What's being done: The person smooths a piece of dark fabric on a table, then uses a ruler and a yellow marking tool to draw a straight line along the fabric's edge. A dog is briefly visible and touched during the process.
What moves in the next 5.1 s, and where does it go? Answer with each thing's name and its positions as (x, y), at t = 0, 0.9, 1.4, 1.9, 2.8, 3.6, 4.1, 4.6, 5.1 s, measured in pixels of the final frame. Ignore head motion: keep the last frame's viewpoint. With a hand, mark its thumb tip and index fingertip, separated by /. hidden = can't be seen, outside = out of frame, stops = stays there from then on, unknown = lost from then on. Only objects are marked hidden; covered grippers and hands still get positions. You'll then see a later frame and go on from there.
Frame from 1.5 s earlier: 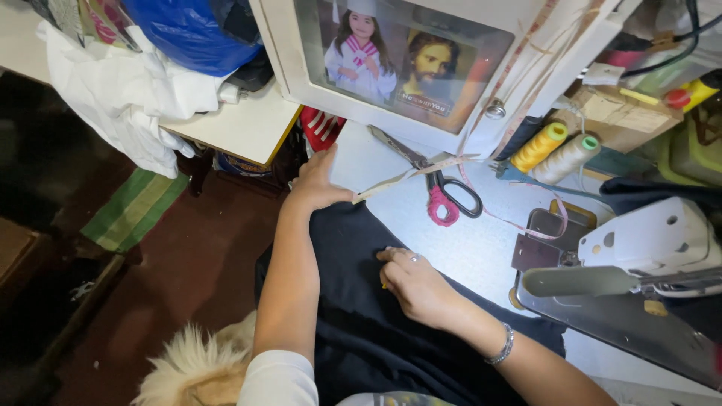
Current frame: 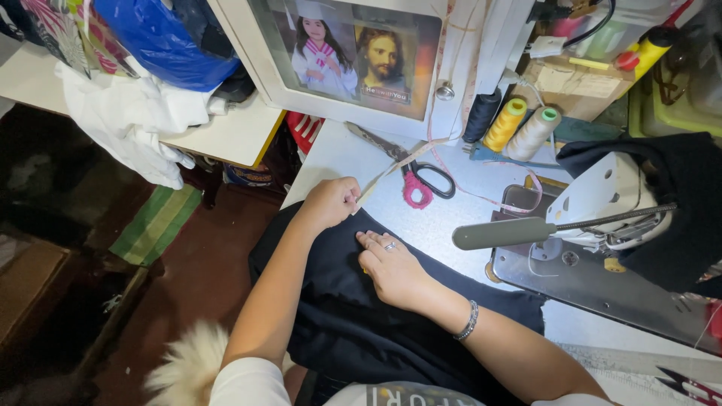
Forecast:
yellow tailor's chalk: hidden (378, 241) (375, 217) (379, 223) (387, 234) (397, 269) (399, 266) (360, 204) (331, 189)
left hand: (351, 208)/(356, 199) (352, 205)/(356, 206) (351, 205)/(355, 207) (348, 205)/(349, 209) (352, 208)/(357, 208) (368, 257)/(376, 244) (350, 242)/(346, 225) (344, 227)/(334, 206) (345, 226)/(338, 204)
right hand: (361, 266)/(365, 264) (377, 242)/(381, 242) (374, 221)/(374, 215) (357, 215)/(355, 215) (388, 240)/(386, 235) (396, 268)/(387, 262) (400, 262)/(390, 254) (356, 210)/(357, 205) (333, 193)/(334, 193)

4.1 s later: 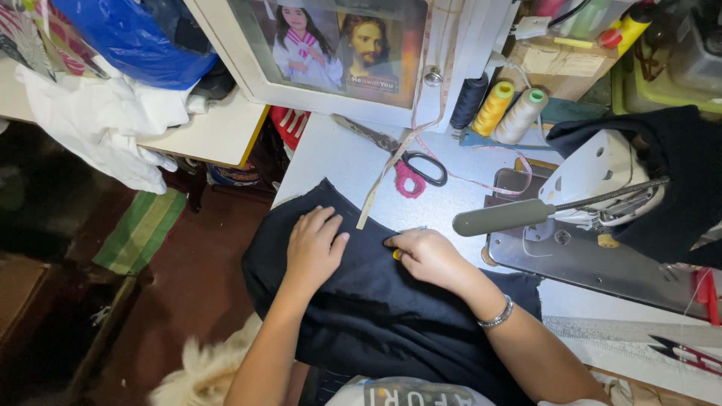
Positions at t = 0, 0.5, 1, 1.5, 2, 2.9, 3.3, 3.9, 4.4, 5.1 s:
measuring tape: (382, 173) (382, 173) (382, 173) (382, 173) (382, 173) (401, 164) (397, 170) (404, 175) (401, 177) (397, 176)
yellow tailor's chalk: (397, 255) (354, 196) (323, 182) (323, 184) (338, 169) (399, 212) (398, 210) (396, 229) (389, 239) (386, 234)
left hand: (346, 235)/(340, 218) (339, 220)/(327, 200) (340, 219)/(331, 197) (339, 217)/(332, 196) (338, 218)/(333, 195) (388, 256)/(396, 242) (393, 239)/(393, 213) (373, 228)/(380, 213) (340, 209)/(345, 199) (364, 230)/(361, 197)
right hand: (399, 251)/(388, 244) (350, 201)/(351, 196) (325, 186)/(326, 186) (326, 187)/(328, 191) (339, 172)/(336, 165) (395, 213)/(394, 209) (397, 208)/(394, 207) (395, 230)/(400, 228) (389, 240)/(392, 237) (387, 234)/(389, 232)

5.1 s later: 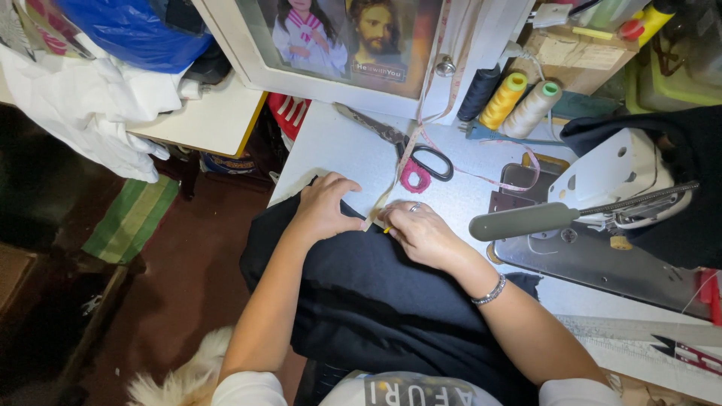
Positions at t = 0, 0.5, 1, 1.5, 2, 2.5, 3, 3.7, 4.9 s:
measuring tape: (399, 171) (399, 170) (399, 171) (399, 172) (398, 170) (398, 170) (400, 168) (397, 170) (416, 188)
yellow tailor's chalk: (386, 230) (383, 233) (383, 233) (381, 234) (381, 233) (364, 224) (383, 225) (410, 225) (470, 271)
left hand: (363, 226)/(361, 192) (362, 225)/(361, 190) (359, 216)/(364, 184) (362, 216)/(368, 179) (365, 222)/(367, 175) (367, 219)/(369, 175) (358, 214)/(369, 175) (366, 221)/(368, 175) (377, 210)/(354, 168)
right hand: (387, 231)/(389, 228) (382, 231)/(386, 231) (384, 233)/(388, 233) (382, 235)/(386, 233) (381, 233)/(384, 230) (370, 228)/(374, 227) (370, 227)/(356, 224) (411, 232)/(410, 228) (470, 270)/(467, 273)

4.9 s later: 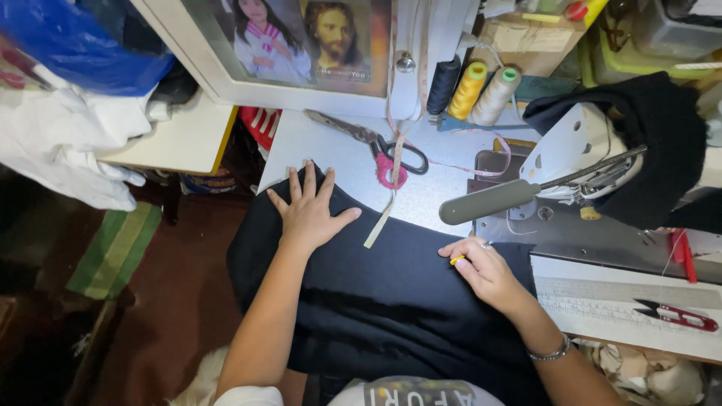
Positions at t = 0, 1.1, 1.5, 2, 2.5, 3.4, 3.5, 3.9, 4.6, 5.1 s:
yellow tailor's chalk: (457, 259) (461, 246) (462, 247) (459, 252) (438, 251) (400, 240) (402, 237) (407, 230) (413, 208) (407, 220)
left hand: (358, 210)/(331, 172) (368, 205)/(338, 169) (368, 204)/(338, 170) (360, 201)/(335, 170) (366, 229)/(378, 213) (351, 201)/(358, 188) (358, 210)/(366, 197) (374, 223)/(383, 218) (374, 229)/(384, 224) (374, 229)/(382, 226)
right hand: (456, 259)/(454, 262) (460, 247)/(458, 247) (460, 247)/(458, 248) (459, 250)/(456, 251) (439, 248)/(441, 251) (399, 240)/(403, 238) (402, 238)/(406, 236) (408, 230)/(410, 233) (414, 211)/(408, 207) (407, 219)/(408, 222)

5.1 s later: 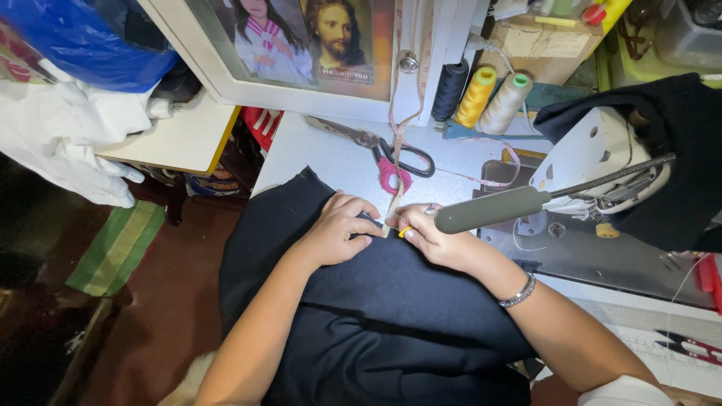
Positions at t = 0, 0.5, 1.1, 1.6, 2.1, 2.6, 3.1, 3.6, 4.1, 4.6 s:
measuring tape: (400, 185) (402, 186) (401, 185) (399, 183) (399, 185) (416, 177) (417, 175) (418, 177) stops
yellow tailor's chalk: (404, 231) (398, 226) hidden hidden (470, 242) (458, 249) (438, 265) (437, 267) (446, 242) (432, 250)
left hand: (370, 239)/(379, 237) (371, 240)/(378, 235) (373, 243)/(379, 233) (372, 243)/(380, 236) (377, 249)/(389, 238) (404, 260)/(421, 253) (374, 229)/(382, 220) (398, 262)/(412, 253) stops
right hand: (403, 230)/(404, 233) (398, 228)/(400, 229) (389, 237)/(386, 241) (393, 243)/(390, 248) (471, 241)/(468, 236) (457, 246)/(453, 250) (438, 263)/(442, 266) (437, 266)/(440, 268) (449, 243)/(441, 245) (433, 252)/(427, 248)

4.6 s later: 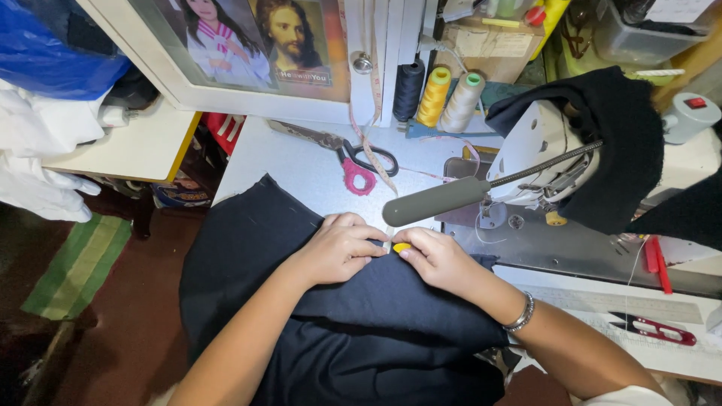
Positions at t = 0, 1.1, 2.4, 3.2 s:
measuring tape: (386, 178) (386, 177) (403, 177) (402, 182)
yellow tailor's chalk: (400, 247) hidden (448, 280) (429, 285)
left hand: (370, 259)/(382, 255) (372, 263)/(385, 251) (385, 279)/(405, 262) (385, 280)/(403, 262)
right hand: (401, 249)/(395, 245) (403, 256)/(396, 262) (449, 277)/(452, 281) (432, 283)/(436, 288)

